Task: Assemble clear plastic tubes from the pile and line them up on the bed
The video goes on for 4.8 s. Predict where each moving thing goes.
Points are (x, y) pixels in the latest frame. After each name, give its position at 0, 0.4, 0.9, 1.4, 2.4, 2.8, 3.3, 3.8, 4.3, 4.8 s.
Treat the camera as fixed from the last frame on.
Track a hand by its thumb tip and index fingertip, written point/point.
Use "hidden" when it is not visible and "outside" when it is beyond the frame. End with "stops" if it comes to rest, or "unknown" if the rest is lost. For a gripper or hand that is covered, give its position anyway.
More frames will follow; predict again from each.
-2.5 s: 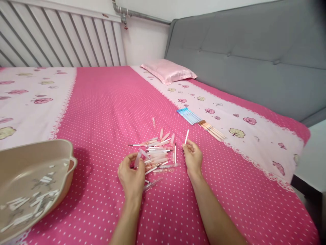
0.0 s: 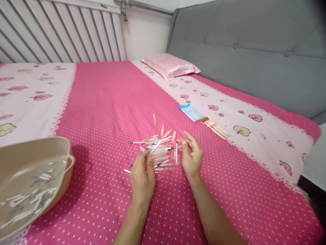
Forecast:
white pen refill: (155, 147) (145, 146) (146, 146) (147, 146) (161, 151) (163, 152) (164, 153) (165, 152) stops
clear plastic pen tip tube: (150, 154) (143, 154) (144, 154) (145, 154) (155, 157) (156, 157) (157, 157) (158, 158) stops
clear pinkish pen barrel tube: (174, 154) (174, 154) (177, 146) (180, 146) (186, 139) (184, 139) (183, 140) (179, 142) stops
left hand: (150, 158)/(150, 151) (144, 157)/(143, 151) (145, 157)/(143, 151) (146, 157)/(143, 151) (155, 160)/(156, 154) (156, 161)/(158, 155) (157, 162)/(158, 155) (157, 162)/(159, 155) (159, 162)/(160, 155) (160, 162)/(162, 155)
right hand: (184, 143)/(186, 131) (175, 147)/(177, 143) (176, 150)/(177, 145) (177, 145)/(179, 142) (185, 140)/(182, 138) (185, 140)/(181, 137) (183, 141)/(180, 137) (179, 143)/(175, 139) (172, 149)/(171, 141) (171, 151)/(170, 141)

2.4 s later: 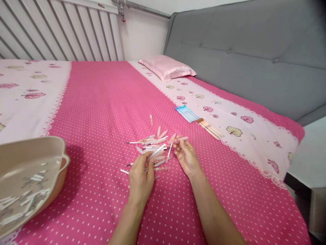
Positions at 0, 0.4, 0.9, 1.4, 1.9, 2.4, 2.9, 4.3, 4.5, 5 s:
white pen refill: (157, 151) (159, 152) (160, 152) (162, 152) (163, 153) (163, 153) (164, 153) stops
clear plastic pen tip tube: (151, 157) (153, 157) (154, 157) (155, 157) (156, 158) (157, 158) (158, 159) (160, 158) (159, 159) (159, 161)
clear pinkish pen barrel tube: (181, 140) (180, 139) (179, 140) (175, 142) (174, 144) (174, 144) (174, 144) (174, 144) (174, 144) (176, 146)
left hand: (152, 160)/(152, 154) (152, 161)/(154, 155) (153, 161)/(155, 155) (154, 162)/(155, 155) (155, 161)/(157, 155) (156, 162)/(158, 154) (158, 162)/(160, 154) (160, 163)/(163, 155) (159, 163)/(161, 155) (159, 164)/(161, 157)
right hand: (180, 140)/(178, 138) (180, 140)/(177, 137) (179, 141)/(176, 138) (175, 143)/(171, 139) (168, 149)/(168, 141) (167, 151)/(167, 141) (167, 151)/(167, 143) (167, 152)/(167, 147) (167, 153)/(167, 149) (166, 153)/(169, 150)

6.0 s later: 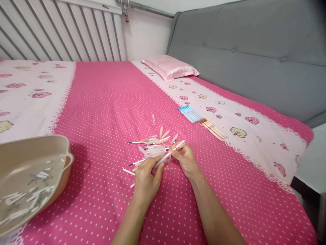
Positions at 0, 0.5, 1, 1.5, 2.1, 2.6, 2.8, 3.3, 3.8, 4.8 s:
right hand: (171, 151)/(173, 149) (175, 149)/(174, 137) (173, 149)/(174, 144) (174, 149)/(175, 146) (176, 147)/(175, 138) (178, 147)/(176, 144) (178, 148)/(177, 136) (176, 148)/(177, 144) (177, 149)/(176, 138) (173, 151)/(171, 144)

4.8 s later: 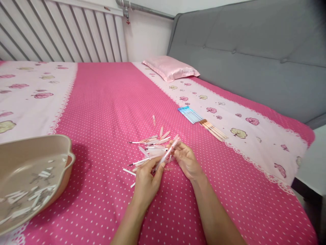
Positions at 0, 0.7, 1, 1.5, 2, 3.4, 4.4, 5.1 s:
white pen refill: (168, 153) (169, 156) (167, 156) (173, 155) (175, 154) hidden hidden hidden
clear plastic pen tip tube: (162, 161) (164, 163) (162, 165) (169, 163) (171, 162) hidden hidden (252, 152)
clear pinkish pen barrel tube: (175, 144) (176, 146) (174, 146) (180, 143) (179, 144) (233, 145) (234, 141) (235, 141)
left hand: (164, 164)/(166, 158) (167, 166)/(167, 166) (165, 166)/(162, 167) (166, 164)/(173, 167) (170, 168)/(172, 176) (223, 222)/(214, 186) unknown
right hand: (174, 151)/(172, 144) (168, 157)/(165, 153) (165, 158)/(164, 154) (176, 151)/(171, 144) (174, 155)/(170, 152) (247, 154)/(241, 155) (251, 150)/(247, 146) (274, 152)/(273, 150)

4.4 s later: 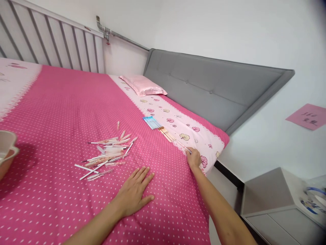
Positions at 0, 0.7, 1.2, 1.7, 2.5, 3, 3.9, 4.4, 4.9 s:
right hand: (188, 150)/(187, 148) (200, 151)/(202, 150) (207, 159)/(208, 161) (207, 156)/(213, 159) (211, 157)/(210, 159) (214, 157)/(215, 159) (192, 143)/(189, 142) (202, 149)/(201, 146) (205, 148)/(203, 147)

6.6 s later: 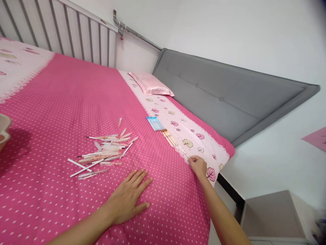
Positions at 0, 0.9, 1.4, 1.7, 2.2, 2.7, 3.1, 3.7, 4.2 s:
white pen refill: (87, 167) (87, 167) (96, 166) (96, 168) (113, 179) (135, 170) stops
left hand: (147, 204)/(152, 180) (135, 221)/(146, 196) (90, 170)/(89, 169) (90, 172)/(94, 171) (112, 183)/(114, 182) (96, 175)/(95, 173) (102, 178)/(98, 177) (107, 160)/(107, 149) (100, 159)/(103, 151)
right hand: (190, 158)/(190, 159) (134, 162)/(137, 156) (134, 168)/(135, 162) (135, 169)/(135, 163) (119, 185)/(111, 170) (138, 169)/(137, 159) (136, 169)/(136, 163) stops

